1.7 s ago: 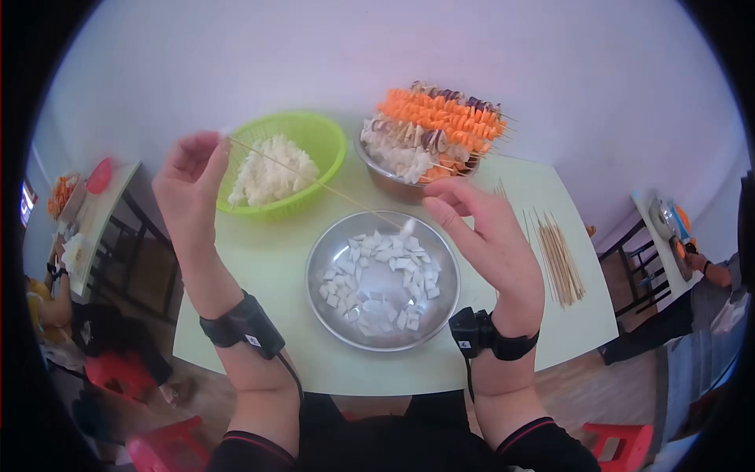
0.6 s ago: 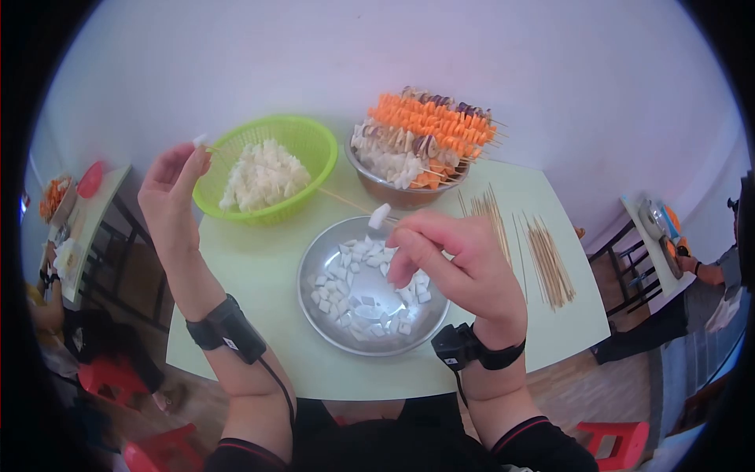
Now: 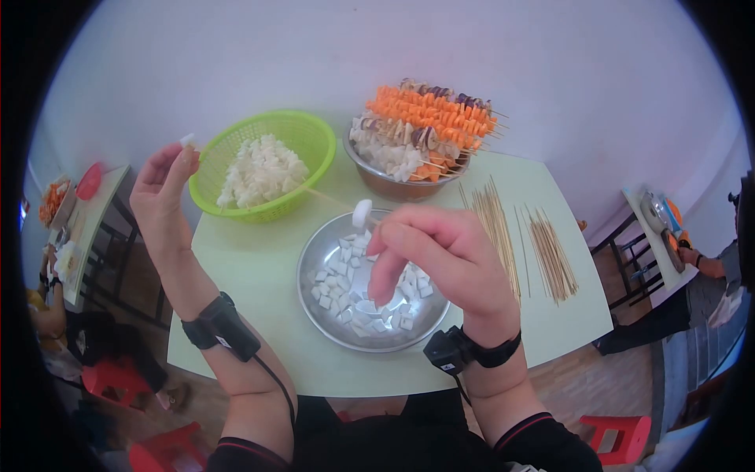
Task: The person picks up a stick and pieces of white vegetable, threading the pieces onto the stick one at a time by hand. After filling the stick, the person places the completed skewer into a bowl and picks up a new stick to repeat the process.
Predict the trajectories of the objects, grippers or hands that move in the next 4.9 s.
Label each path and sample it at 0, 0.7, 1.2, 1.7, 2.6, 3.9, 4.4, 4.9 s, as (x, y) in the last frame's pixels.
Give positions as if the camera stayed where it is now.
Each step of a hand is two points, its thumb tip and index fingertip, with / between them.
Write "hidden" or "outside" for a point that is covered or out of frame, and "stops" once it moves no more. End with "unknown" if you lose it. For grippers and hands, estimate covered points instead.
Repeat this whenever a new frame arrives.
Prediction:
bamboo skewer: (297, 185) (282, 185) (312, 162) (336, 150) (387, 209) (237, 328) (198, 313) (302, 317)
white vegetable piece: (362, 214) (326, 216) (335, 194) (355, 178) (404, 238) (281, 380) (243, 361) (358, 383)
white vegetable piece: (188, 140) (223, 132) (303, 141) (340, 154) (385, 222) (280, 362) (236, 353) (352, 374)
left hand: (187, 152)/(181, 144) (219, 148)/(213, 135) (293, 158)/(285, 142) (330, 169)/(325, 153) (364, 228)/(369, 200) (277, 369)/(273, 356) (235, 360)/(231, 349) (233, 380)/(229, 365)
right hand: (393, 235)/(382, 260) (352, 240)/(341, 259) (350, 224)/(337, 243) (372, 204)/(353, 220) (416, 265)/(396, 270) (297, 390)/(280, 397) (251, 374)/(246, 377) (366, 399)/(349, 393)

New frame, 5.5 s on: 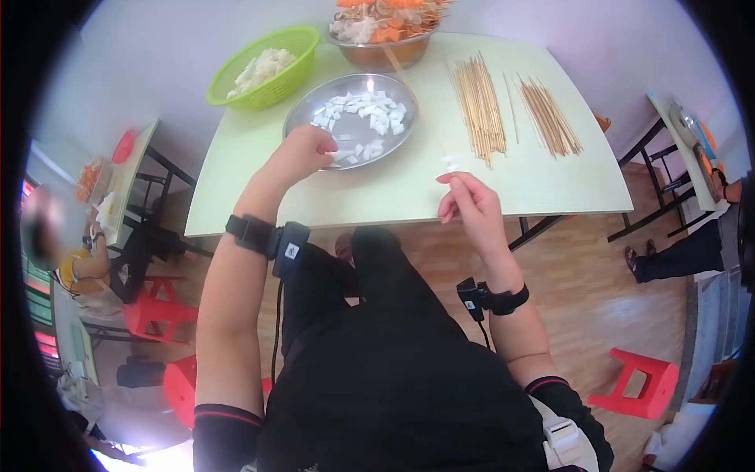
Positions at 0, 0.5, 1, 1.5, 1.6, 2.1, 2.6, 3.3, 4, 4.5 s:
bamboo skewer: (419, 104) (421, 119) (416, 113) (395, 123) (389, 123) (394, 118) outside (289, 19) (316, 44) (285, 19)
white vegetable piece: (453, 168) (452, 178) (446, 180) (439, 182) (440, 183) (440, 181) (349, 12) (331, 35) (360, 58) (326, 30)
white vegetable piece: (449, 159) (448, 170) (441, 173) (435, 176) (435, 176) (435, 175) (343, 4) (324, 33) (354, 56) (318, 28)
white vegetable piece: hidden hidden (314, 116) (335, 91) (329, 82) (330, 48) (269, 2) (218, 20) (227, 16) (229, 25)
left hand: (329, 158)/(330, 151) (329, 147)/(328, 139) (314, 119)/(312, 114) (331, 94)/(328, 91) (325, 86)/(323, 84) (323, 53)/(323, 51) (265, 9)/(263, 6) (216, 24)/(213, 22) (223, 22)/(219, 19) (226, 29)/(224, 28)
right hand: (457, 179)/(440, 182) (458, 191)/(442, 192) (454, 188)/(439, 192) (446, 194)/(436, 192) (446, 194)/(434, 193) (446, 189)/(433, 192) (353, 21)/(340, 34) (333, 42)/(337, 46) (366, 62)/(362, 74) (332, 33)/(326, 47)

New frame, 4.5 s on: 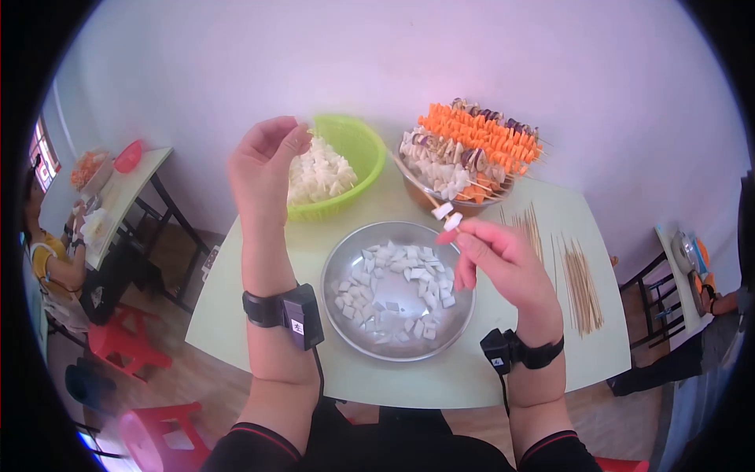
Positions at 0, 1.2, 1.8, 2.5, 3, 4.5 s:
bamboo skewer: (398, 169) (374, 187) (416, 204) (394, 218) (409, 225) (397, 190)
white vegetable piece: (453, 222) (455, 249) (457, 236) (414, 251) (425, 252) (423, 233)
white vegetable piece: (442, 211) (442, 238) (447, 230) (408, 243) (420, 245) (416, 221)
white vegetable piece: (304, 123) (281, 116) hidden hidden hidden (365, 147)
left hand: (300, 130)/(295, 122) (278, 123)/(273, 117) (263, 136)/(259, 122) (278, 139)/(264, 131) (276, 137)/(261, 130) (357, 155)/(354, 145)
right hand: (464, 236)/(444, 243) (468, 264)/(451, 274) (477, 255)/(465, 261) (428, 278)/(416, 283) (433, 275)/(423, 294) (430, 246)/(413, 267)

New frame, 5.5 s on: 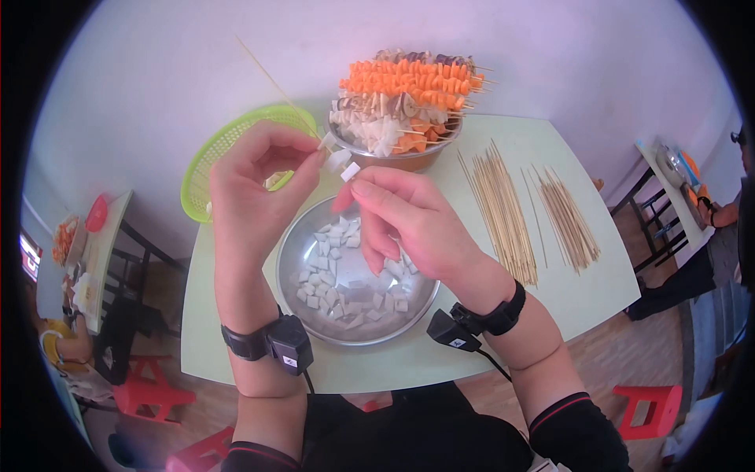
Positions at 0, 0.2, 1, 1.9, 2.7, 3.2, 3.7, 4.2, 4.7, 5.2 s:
bamboo skewer: (298, 111) (301, 116) hidden (312, 94) (238, 176) (237, 179) (239, 173) (236, 176) (243, 167) (242, 178)
white vegetable piece: (350, 171) (358, 162) hidden (372, 158) (344, 225) (345, 233) (354, 225) (353, 230) (350, 198) (337, 211)
white vegetable piece: (339, 159) (345, 151) hidden (360, 140) (326, 218) (326, 224) (334, 217) (333, 222) (333, 192) (321, 204)
white vegetable piece: (327, 142) (329, 140) hidden (339, 122) (301, 205) (302, 212) (310, 204) (308, 209) (311, 182) (302, 194)
white vegetable piece: hidden hidden hidden (212, 124) (159, 136) (155, 136) (160, 135) (156, 136) (153, 144) (153, 144)
left hand: (316, 156)/(307, 148) (315, 158)/(310, 142) (375, 249)/(375, 238) (212, 134)/(205, 124) (160, 144)/(155, 139) (156, 146)/(151, 140) (161, 144)/(156, 136) (156, 146)/(152, 139) (155, 152)/(148, 145) (154, 155)/(148, 147)
right hand: (363, 183)/(343, 214) (370, 171)/(347, 199) (440, 136)/(406, 171) (393, 167)/(365, 195) (359, 242)/(351, 262) (360, 249)/(355, 270) (370, 241)/(366, 267) (372, 247)/(364, 270) (368, 216)/(360, 210) (350, 227)/(348, 241)

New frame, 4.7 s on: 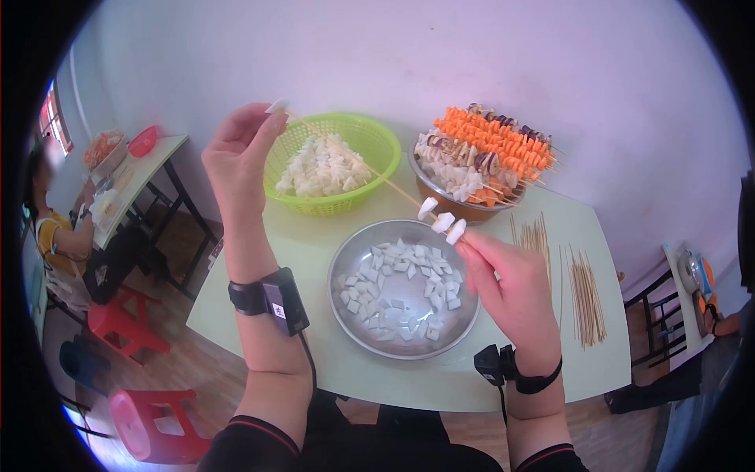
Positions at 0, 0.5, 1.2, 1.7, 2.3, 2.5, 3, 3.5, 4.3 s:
bamboo skewer: (370, 171) (363, 179) (354, 186) (356, 182) (370, 179) (398, 175) (443, 164) hidden hidden
white vegetable piece: (455, 231) (437, 237) (419, 235) (415, 236) (411, 239) (423, 236) (460, 211) (494, 198) hidden
white vegetable piece: (442, 222) (426, 228) (408, 228) (405, 227) (403, 229) (417, 224) (456, 198) (489, 188) hidden
white vegetable piece: (427, 208) (412, 214) (395, 216) (395, 212) (395, 211) (412, 205) (452, 184) hidden hidden
white vegetable piece: (277, 107) (274, 107) (277, 111) (282, 112) (329, 116) (379, 130) (442, 170) hidden hidden
left hand: (278, 116)/(270, 106) (274, 119)/(267, 107) (275, 121)/(268, 109) (283, 120)/(276, 110) (325, 126)/(317, 114) (374, 141)/(367, 129) (436, 182)/(431, 164) (434, 198)/(437, 179) (422, 296)/(428, 286)
right hand: (466, 250)/(457, 244) (446, 254)/(436, 264) (429, 255)/(430, 247) (422, 252)/(409, 259) (414, 258)/(406, 260) (423, 256)/(415, 262) (465, 223)/(444, 237) (498, 212)/(476, 225) (517, 222)/(493, 235)

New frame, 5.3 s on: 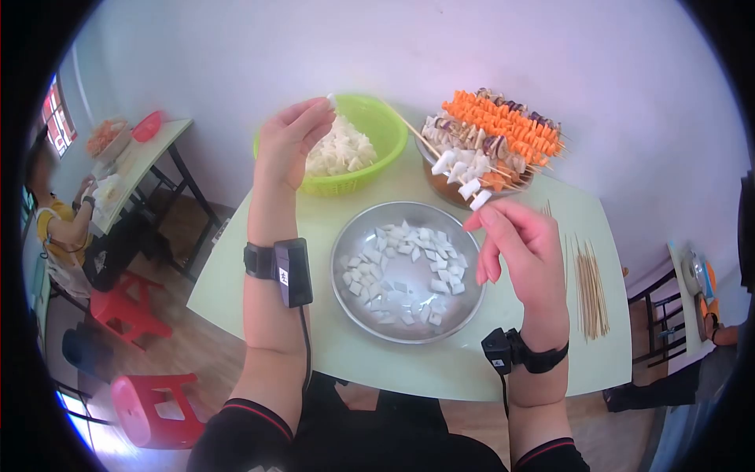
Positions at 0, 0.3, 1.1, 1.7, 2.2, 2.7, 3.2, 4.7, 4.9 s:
bamboo skewer: (425, 142) (391, 143) (381, 156) (382, 149) (372, 156) (379, 147) (386, 150) (363, 150) (362, 153)
white vegetable piece: (480, 199) (467, 209) (451, 216) (453, 206) (439, 202) (449, 197) (454, 197) (423, 214) (420, 217)
white vegetable piece: (470, 188) (455, 198) (440, 206) (442, 198) (429, 195) (439, 191) (445, 192) (418, 206) (416, 210)
white vegetable piece: (457, 172) (440, 183) (426, 191) (429, 184) (415, 184) (424, 179) (430, 181) (405, 192) (400, 195)
white vegetable piece: (442, 164) (426, 175) (412, 183) (416, 176) (402, 179) (416, 173) (419, 174) (399, 179) (392, 184)
white vegetable piece: (330, 100) (311, 89) (308, 91) (305, 99) (297, 101) (305, 100) (310, 101) (292, 92) (292, 91)
left hand: (321, 103)/(324, 102) (305, 99)/(307, 93) (304, 101)/(304, 92) (304, 109)/(301, 100) (299, 111)/(295, 101) (303, 109)/(300, 100) (310, 111)/(305, 102) (294, 102)/(289, 96) (293, 101)/(288, 95)
right hand: (490, 212)/(473, 231) (476, 222)/(463, 243) (462, 228)/(449, 250) (466, 216)/(451, 225) (452, 218)/(442, 214) (466, 205)/(443, 226) (476, 203)/(451, 223) (433, 226)/(434, 220) (436, 224)/(427, 228)

